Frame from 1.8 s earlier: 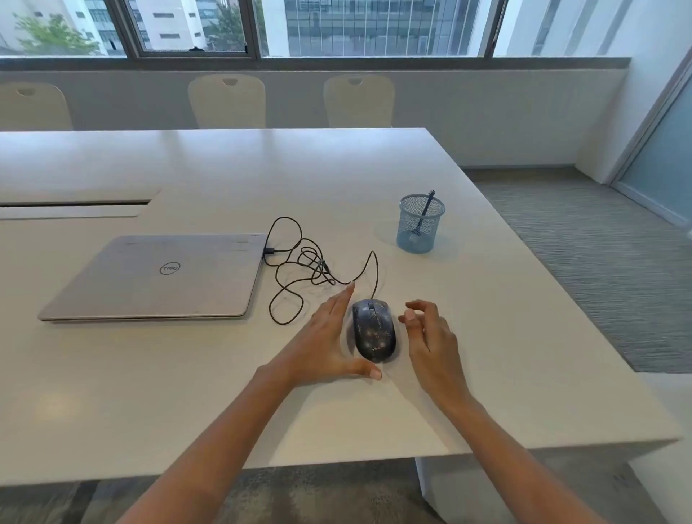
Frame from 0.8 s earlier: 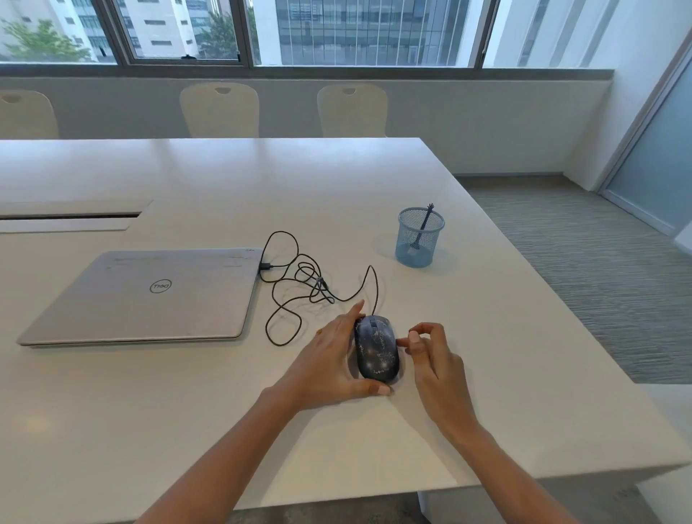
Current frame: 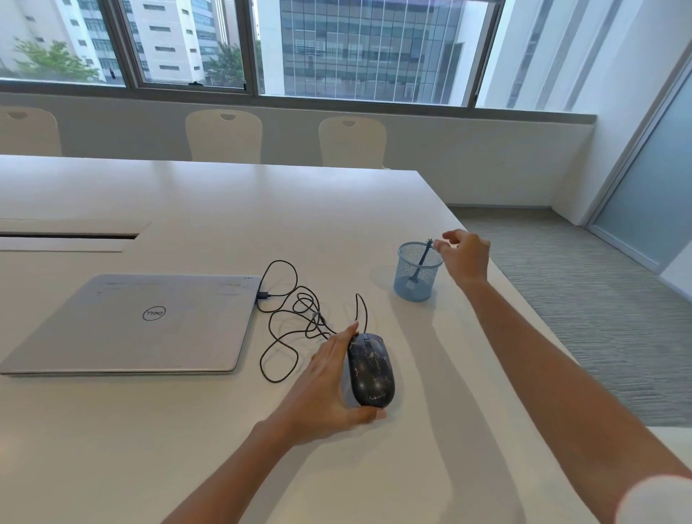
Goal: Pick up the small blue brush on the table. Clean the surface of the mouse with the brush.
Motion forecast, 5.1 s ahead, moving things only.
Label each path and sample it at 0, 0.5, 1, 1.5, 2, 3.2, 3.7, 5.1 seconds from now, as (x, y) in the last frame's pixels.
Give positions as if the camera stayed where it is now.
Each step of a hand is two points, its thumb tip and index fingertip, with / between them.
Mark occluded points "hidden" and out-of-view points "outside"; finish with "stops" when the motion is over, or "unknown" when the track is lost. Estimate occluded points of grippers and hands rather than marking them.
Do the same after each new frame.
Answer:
black wired mouse: (371, 370) (365, 369) (365, 371) (377, 377) (419, 420) outside outside outside
small blue brush: (422, 260) (420, 261) (417, 244) (444, 241) (507, 304) outside outside outside
left hand: (387, 411)/(356, 321) (380, 414)/(349, 322) (377, 418)/(349, 323) (391, 432)/(361, 329) (441, 488)/(396, 362) outside outside outside
right hand: (437, 241)/(445, 238) (425, 243)/(428, 243) (421, 228)/(423, 227) (464, 222)/(461, 222) (518, 288)/(522, 282) outside outside outside

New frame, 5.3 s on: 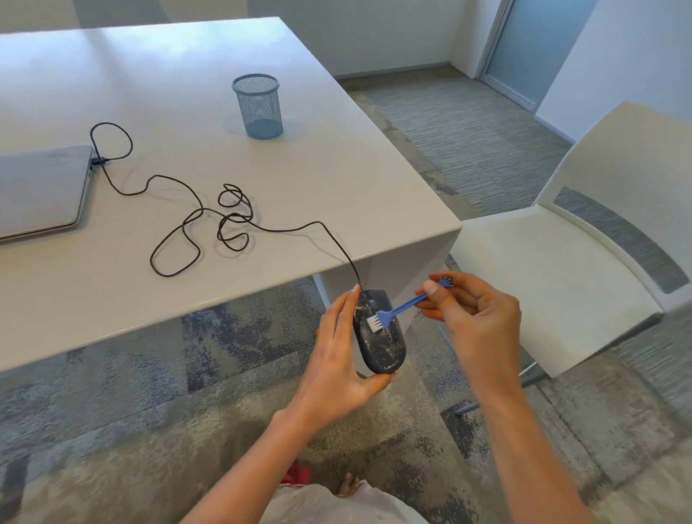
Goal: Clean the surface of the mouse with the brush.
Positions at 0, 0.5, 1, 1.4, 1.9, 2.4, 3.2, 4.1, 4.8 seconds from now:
small blue brush: (410, 304) (419, 309) (425, 322) (415, 337) (410, 366) (430, 355) (402, 316) (393, 286) (366, 273)
left hand: (401, 374)/(355, 287) (399, 370)/(352, 285) (397, 373)/(349, 288) (398, 370)/(347, 286) (395, 372)/(348, 290) (396, 375)/(347, 291) (396, 382)/(347, 294) (400, 379)/(349, 289) (399, 373)/(339, 279)
right hand: (435, 284)/(435, 277) (442, 292)/(442, 286) (453, 307)/(452, 302) (445, 324)/(444, 316) (434, 358)/(435, 343) (454, 351)/(455, 338) (412, 295)/(409, 290) (396, 272)/(397, 266) (370, 256)/(368, 249)

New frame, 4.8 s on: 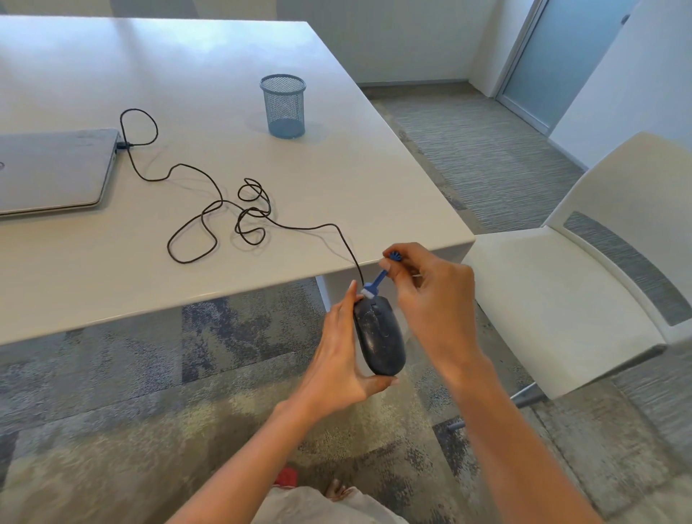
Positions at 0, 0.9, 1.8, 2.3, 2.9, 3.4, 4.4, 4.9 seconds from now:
small blue brush: (382, 276) (393, 289) (389, 317) (396, 311) (389, 324) (394, 345) (398, 330) (393, 305)
left hand: (405, 379)/(353, 280) (405, 379)/(359, 280) (396, 378)/(348, 282) (399, 377)/(352, 282) (399, 373)/(353, 281) (401, 369)/(355, 278) (392, 372)/(350, 281) (393, 376)/(352, 284)
right hand: (388, 260)/(385, 253) (400, 277)/(395, 272) (400, 297)/(396, 291) (403, 306)/(400, 297) (394, 315)/(389, 309) (403, 326)/(401, 323) (405, 320)/(404, 314) (402, 293)/(402, 289)

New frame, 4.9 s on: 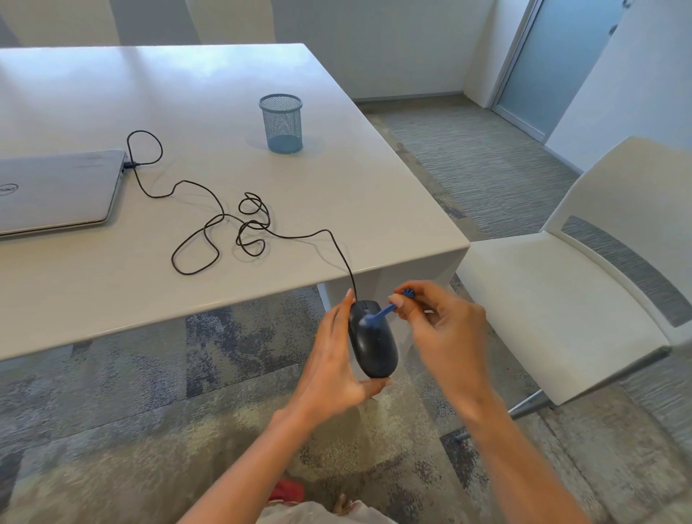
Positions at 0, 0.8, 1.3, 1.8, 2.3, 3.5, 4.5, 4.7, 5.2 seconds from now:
black wired mouse: (373, 339) (376, 343) (369, 340) (370, 341) (362, 349) (373, 341) (376, 332) (372, 333) (362, 334)
small blue brush: (389, 309) (395, 271) (379, 281) (364, 296) (351, 337) (390, 301) (392, 308) (396, 319) (375, 341)
right hand: (397, 297)/(397, 293) (401, 255)/(402, 254) (392, 261)/(392, 260) (370, 277)/(369, 272) (356, 317)/(349, 307) (401, 296)/(396, 287) (393, 307)/(388, 307) (398, 302)/(390, 306) (370, 327)/(372, 336)

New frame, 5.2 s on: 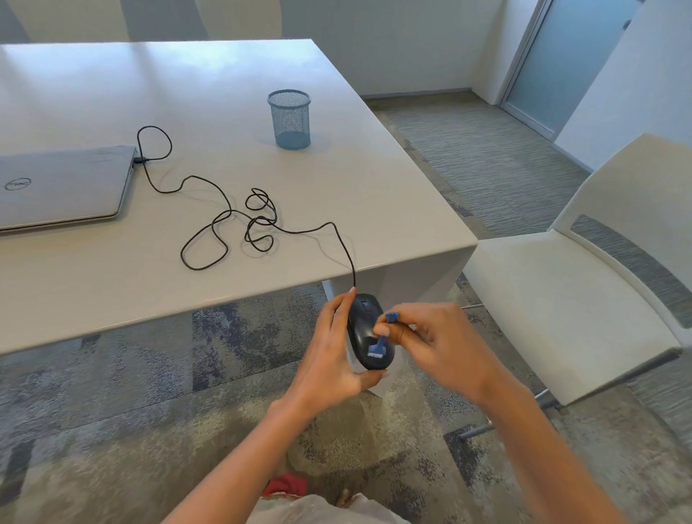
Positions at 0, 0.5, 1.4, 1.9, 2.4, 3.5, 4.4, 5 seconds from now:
black wired mouse: (369, 331) (358, 329) (366, 330) (360, 335) (355, 338) (356, 329) (362, 325) (356, 320)
small blue brush: (383, 337) (368, 344) (405, 323) (395, 322) (374, 297) (378, 280) (375, 291) (365, 325)
left hand: (388, 373)/(353, 290) (379, 369)/(340, 289) (385, 373)/(347, 288) (380, 380)/(347, 290) (376, 383)/(345, 288) (379, 369)/(344, 281) (383, 365)/(350, 277) (377, 361)/(345, 274)
right hand: (378, 323)/(379, 332) (375, 338)/(368, 338) (400, 309)/(398, 324) (388, 307)/(382, 326) (378, 293)/(366, 288) (378, 262)/(375, 267) (372, 280)/(368, 283) (366, 326)/(359, 323)

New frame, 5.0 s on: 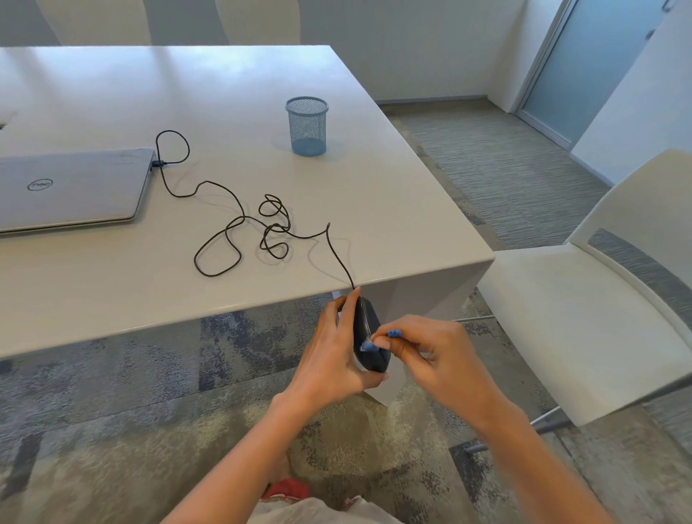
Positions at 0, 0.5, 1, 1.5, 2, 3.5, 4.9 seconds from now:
black wired mouse: (369, 334) (372, 338) (373, 342) (366, 340) (370, 334) (386, 334) (381, 347)
small blue brush: (379, 341) (420, 334) (404, 343) (409, 342) (390, 296) (427, 321) (399, 297)
left hand: (389, 377)/(359, 286) (396, 382)/(360, 288) (396, 385)/(364, 294) (389, 383)/(354, 290) (393, 377)/(357, 290) (408, 379)/(375, 288) (395, 395)/(374, 296)
right hand: (380, 342)/(373, 340) (419, 325)/(412, 329) (398, 334)/(387, 348) (407, 325)/(398, 337) (387, 304)/(379, 291) (412, 321)/(401, 327) (400, 306)/(390, 298)

